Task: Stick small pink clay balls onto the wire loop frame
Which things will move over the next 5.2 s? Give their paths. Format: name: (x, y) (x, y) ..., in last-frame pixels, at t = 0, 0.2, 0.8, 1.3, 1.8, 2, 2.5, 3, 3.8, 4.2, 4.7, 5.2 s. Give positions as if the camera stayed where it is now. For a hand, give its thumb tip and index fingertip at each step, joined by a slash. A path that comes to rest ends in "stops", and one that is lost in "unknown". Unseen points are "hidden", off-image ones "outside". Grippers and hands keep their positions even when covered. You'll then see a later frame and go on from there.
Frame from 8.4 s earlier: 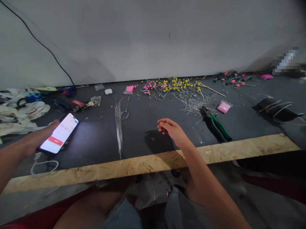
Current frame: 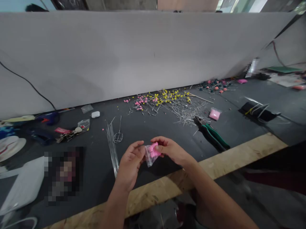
small zip bag of bright pink clay: (152, 153) (155, 150) (146, 143) (145, 145) (147, 146) (148, 145) (149, 149) (150, 158) (148, 152) (150, 152) (149, 150) (139, 147)
left hand: (146, 149)/(144, 143) (148, 152)/(148, 147) (143, 148)/(143, 145) (149, 155)/(147, 149) (150, 155)/(148, 150) (150, 153)/(149, 150) (152, 157)/(152, 165) (146, 156)/(143, 164) (150, 157)/(147, 147) (147, 157)/(149, 142) (147, 154)/(148, 142) (140, 149)/(140, 144)
right hand: (155, 148)/(152, 142) (157, 146)/(155, 140) (152, 145)/(154, 138) (146, 151)/(146, 150) (149, 151)/(147, 151) (150, 150)/(148, 150) (152, 154)/(153, 159) (148, 156)/(155, 163) (152, 157)/(149, 154) (148, 157)/(145, 154) (151, 150)/(149, 150) (158, 143)/(154, 143)

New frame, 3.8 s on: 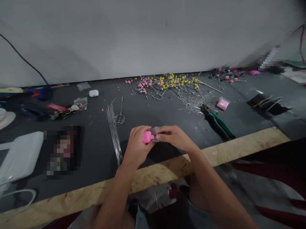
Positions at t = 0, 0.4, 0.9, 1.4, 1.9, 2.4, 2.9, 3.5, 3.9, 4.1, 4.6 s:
small zip bag of bright pink clay: (150, 136) (152, 136) (151, 134) (139, 130) (146, 137) (150, 140) (150, 140) (149, 138) (150, 138) (151, 139) (149, 144)
left hand: (153, 140)/(151, 130) (150, 140)/(153, 124) (150, 136)/(152, 124) (144, 131)/(143, 126) (144, 130)/(147, 129) (151, 132)/(149, 131) (151, 132)/(151, 132) (148, 131)/(148, 130) (150, 133)/(149, 131) (151, 133)/(150, 132) (150, 134)/(150, 134)
right hand: (157, 139)/(153, 136) (152, 139)/(149, 137) (156, 132)/(153, 133) (164, 125)/(159, 125) (161, 127)/(158, 125) (157, 131)/(158, 121) (155, 131)/(157, 124) (161, 124)/(159, 123) (154, 130)/(154, 132) (154, 130)/(155, 132) (152, 133)/(152, 134)

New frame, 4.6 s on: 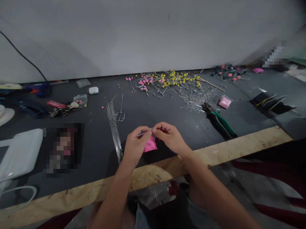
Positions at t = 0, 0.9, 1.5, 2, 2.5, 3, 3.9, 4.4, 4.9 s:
small zip bag of bright pink clay: (150, 142) (154, 139) (123, 106) (105, 93) stops
wire loop frame with stem: (120, 116) (120, 116) (120, 116) (120, 116) (130, 119) (140, 119) stops
pinch of pink clay: hidden hidden (160, 125) (159, 126) (163, 128) (164, 126) (148, 131) (148, 135) (159, 128)
left hand: (151, 132)/(151, 132) (152, 132)/(152, 131) (117, 100)/(116, 104) (117, 102)/(110, 101) (129, 120)/(127, 116) (130, 126)/(132, 120) (148, 135)/(149, 131) (148, 138)/(149, 135) (132, 130)/(132, 127)
right hand: (153, 131)/(153, 132) (155, 130)/(155, 132) (159, 124)/(157, 123) (158, 127)/(156, 127) (161, 129)/(162, 127) (162, 127)/(163, 124) (152, 134)/(149, 131) (148, 134)/(150, 137) (158, 129)/(158, 128)

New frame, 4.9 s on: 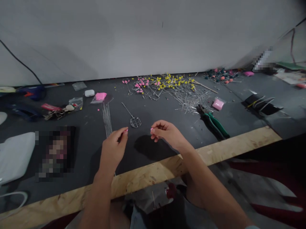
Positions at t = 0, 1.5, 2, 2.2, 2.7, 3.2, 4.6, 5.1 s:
pinch of pink clay: (153, 130) (146, 136) (154, 132) (154, 130) (155, 130) (151, 135) (153, 127) (155, 129)
small pink clay ball: (126, 131) hidden hidden hidden (115, 125) stops
left hand: (127, 133)/(128, 129) (145, 140)/(146, 137) (123, 130)/(122, 127) (119, 127)/(118, 126) (120, 127)/(118, 122) (152, 137)/(155, 133) unknown
right hand: (152, 131)/(153, 130) (146, 137)/(145, 139) (153, 130)/(153, 128) (154, 128)/(151, 128) (155, 129)/(154, 129) (152, 134)/(152, 130) (153, 126)/(152, 128) (154, 127)/(155, 130)

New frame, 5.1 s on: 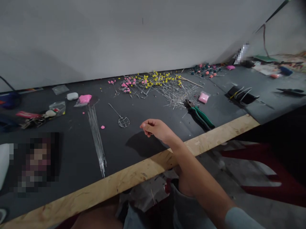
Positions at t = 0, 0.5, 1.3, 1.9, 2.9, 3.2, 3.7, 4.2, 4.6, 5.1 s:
wire loop frame with stem: (123, 122) (123, 122) (130, 135) (126, 133) (126, 128) (125, 129) (132, 132) stops
pinch of pink clay: (142, 127) hidden hidden hidden hidden (138, 132) (141, 129) (135, 134) stops
right hand: (141, 125)/(142, 128) (141, 126)/(142, 129) (154, 114)/(153, 114) (145, 130)/(144, 130) (132, 137)/(132, 137) (138, 131)/(139, 129) (140, 129)/(141, 126) (136, 135)/(135, 135) (134, 134)/(133, 136) (135, 135)/(133, 136)

